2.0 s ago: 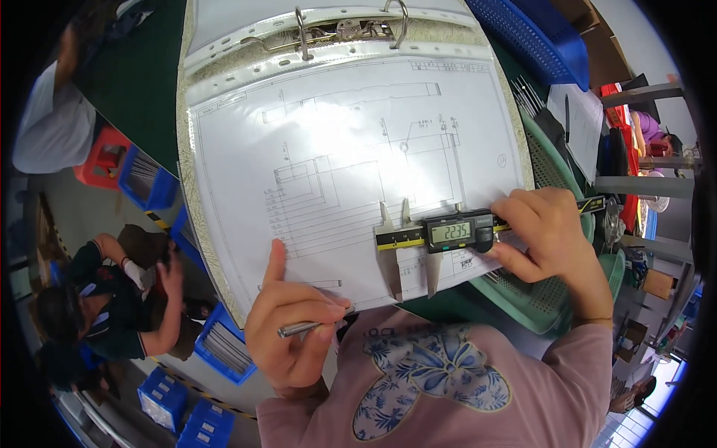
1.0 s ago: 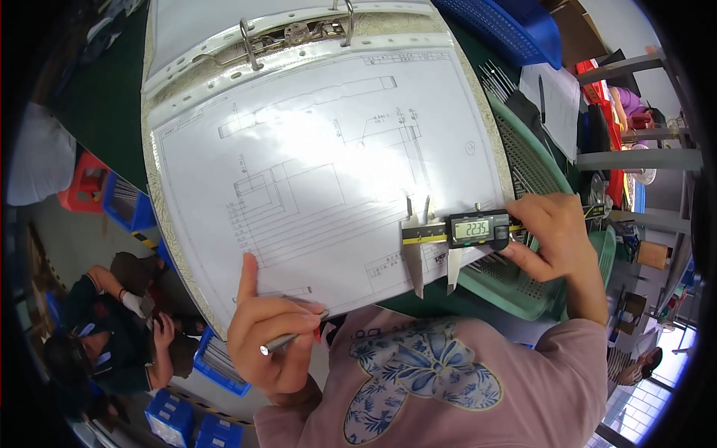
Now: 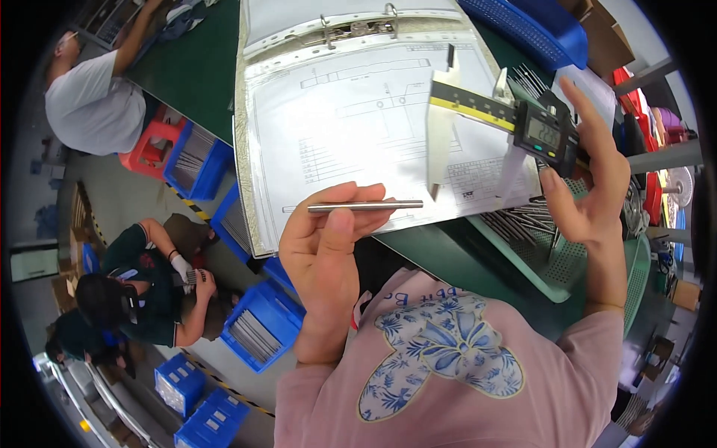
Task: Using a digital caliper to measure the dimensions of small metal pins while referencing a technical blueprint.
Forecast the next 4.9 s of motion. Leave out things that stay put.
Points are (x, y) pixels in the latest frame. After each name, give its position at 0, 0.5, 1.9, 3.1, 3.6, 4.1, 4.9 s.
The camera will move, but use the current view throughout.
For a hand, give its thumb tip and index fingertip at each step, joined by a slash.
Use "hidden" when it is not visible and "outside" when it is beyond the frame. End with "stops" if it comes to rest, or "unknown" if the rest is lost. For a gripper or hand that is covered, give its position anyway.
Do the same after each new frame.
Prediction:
digital caliper: (536, 130) (520, 147) (520, 106) (533, 131) (568, 93) (552, 130) (547, 135)
small steel pin: (365, 206) (361, 211) (393, 225) (420, 199) (407, 206) (432, 208) (409, 249)
left hand: (341, 210)/(352, 184) (337, 221)/(342, 188) (389, 215)/(387, 169) (407, 198)/(388, 157) (377, 213)/(379, 190) (398, 210)/(404, 185) (387, 247)/(391, 233)
right hand: (545, 174)/(562, 90) (543, 184)/(583, 135) (546, 166)/(547, 146) (535, 183)/(552, 126) (576, 160)/(598, 126) (574, 179)/(580, 139) (570, 173)/(582, 150)

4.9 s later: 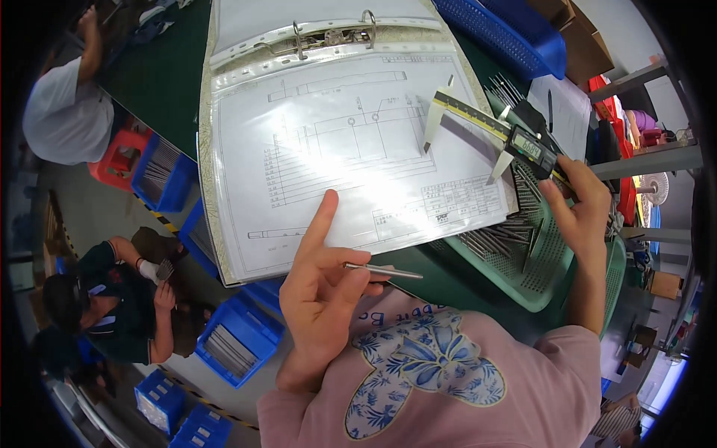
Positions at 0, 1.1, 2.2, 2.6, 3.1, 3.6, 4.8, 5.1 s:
digital caliper: (523, 146) (529, 156) (481, 189) (483, 189) (473, 187) (461, 192) (470, 186) (461, 191)
small steel pin: (383, 271) (369, 248) (386, 246) (388, 246) (380, 249) (373, 252) stops
left hand: (360, 269)/(364, 255) (336, 251)/(342, 230) (346, 245)/(353, 223) (349, 246)/(356, 223) (341, 247)/(345, 223) (337, 253)/(340, 228) (336, 249)/(342, 223) (331, 252)/(337, 226)
right hand: (546, 183)/(559, 160) (545, 198)/(553, 166) (514, 229)/(512, 178) (511, 225)/(513, 180) (505, 227)/(512, 187) (499, 228)/(512, 192) (503, 225)/(512, 187) (497, 229)/(510, 194)

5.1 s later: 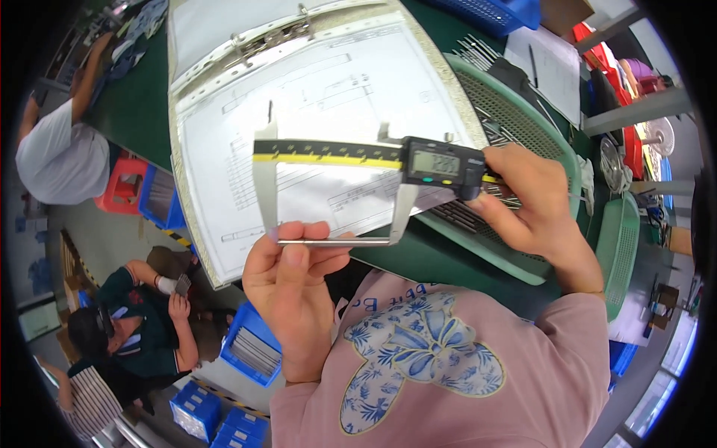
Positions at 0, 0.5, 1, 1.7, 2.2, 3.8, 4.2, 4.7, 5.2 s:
digital caliper: (428, 164) (427, 160) (457, 150) (490, 79) (497, 118) (448, 169) (455, 166) (447, 168) (442, 169)
small steel pin: (334, 242) (335, 238) (357, 240) (342, 253) (349, 247) (345, 251) (349, 248) (343, 250) (340, 250)
left hand: (291, 247)/(298, 221) (289, 243)/(295, 219) (325, 241)/(332, 221) (311, 255)/(316, 240) (311, 251)/(314, 230) (300, 255)/(306, 229) (308, 249)/(308, 224) (299, 255)/(302, 228) (295, 256)/(300, 228)
right hand: (475, 199)/(484, 159) (473, 199)/(482, 159) (491, 186)/(488, 148) (521, 121)/(528, 94) (519, 161)/(520, 120) (491, 197)/(480, 142) (494, 196)/(484, 139) (490, 196)/(480, 139) (487, 199)/(480, 142)

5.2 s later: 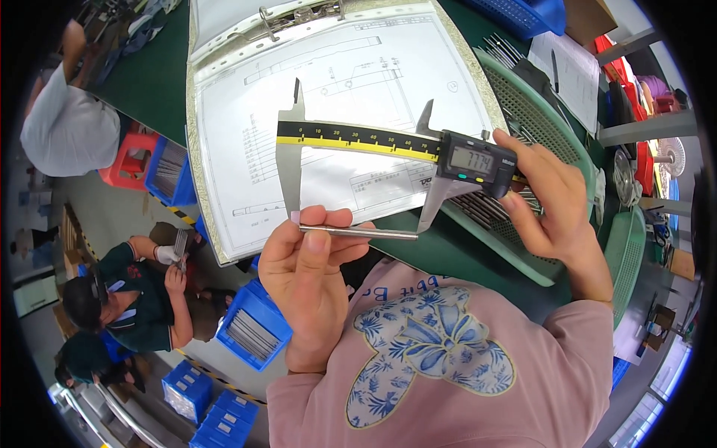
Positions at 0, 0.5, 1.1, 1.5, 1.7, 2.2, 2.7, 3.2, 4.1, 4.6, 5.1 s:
digital caliper: (465, 159) (447, 165) (475, 162) (484, 159) (479, 159) (466, 169) (490, 151) (458, 158) (520, 133) (523, 102) (508, 98)
small steel pin: (358, 232) (349, 235) (372, 227) (377, 227) (373, 227) (381, 234) (408, 224) (443, 212) (419, 218) (401, 216) (399, 220)
left hand: (311, 235)/(318, 206) (302, 240)/(305, 208) (323, 225)/(318, 209) (334, 226)/(333, 213) (330, 228)/(330, 216) (342, 230)/(340, 225) (367, 221)/(371, 208) (406, 208)/(409, 194) (383, 225)/(377, 207) (360, 218)/(356, 207) (357, 221)/(357, 208)
right hand: (506, 194)/(505, 136) (492, 199)/(506, 163) (508, 195)/(511, 130) (517, 193)/(512, 128) (511, 192)/(509, 127) (503, 199)/(497, 161) (524, 181)/(513, 146) (477, 237)/(472, 214) (534, 197)/(530, 162) (543, 150)/(551, 115) (529, 140)/(537, 111)

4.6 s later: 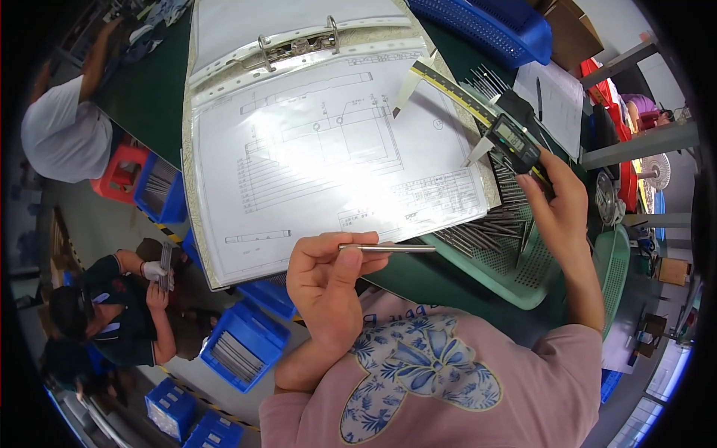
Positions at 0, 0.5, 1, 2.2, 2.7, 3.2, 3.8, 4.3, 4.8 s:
digital caliper: (506, 134) (492, 130) (492, 134) (498, 201) (486, 201) (474, 200) (485, 197) (490, 191) (486, 197)
small steel pin: (388, 248) (385, 252) (384, 250) (394, 255) (384, 259) (377, 260) (391, 252) (390, 253) (385, 253)
left hand: (348, 250)/(344, 239) (346, 253)/(345, 240) (346, 253)/(343, 242) (356, 259)/(351, 246) (338, 261)/(330, 246) (332, 262)/(320, 245) (349, 251)/(343, 237) (366, 254)/(362, 231) (368, 258)/(366, 239)
right hand: (524, 179)/(533, 146) (511, 170)/(520, 142) (511, 174)/(520, 146) (512, 227)/(521, 179) (503, 228)/(515, 181) (498, 230)/(516, 192) (500, 230)/(514, 196) (505, 220)/(511, 191) (511, 220)/(519, 163)

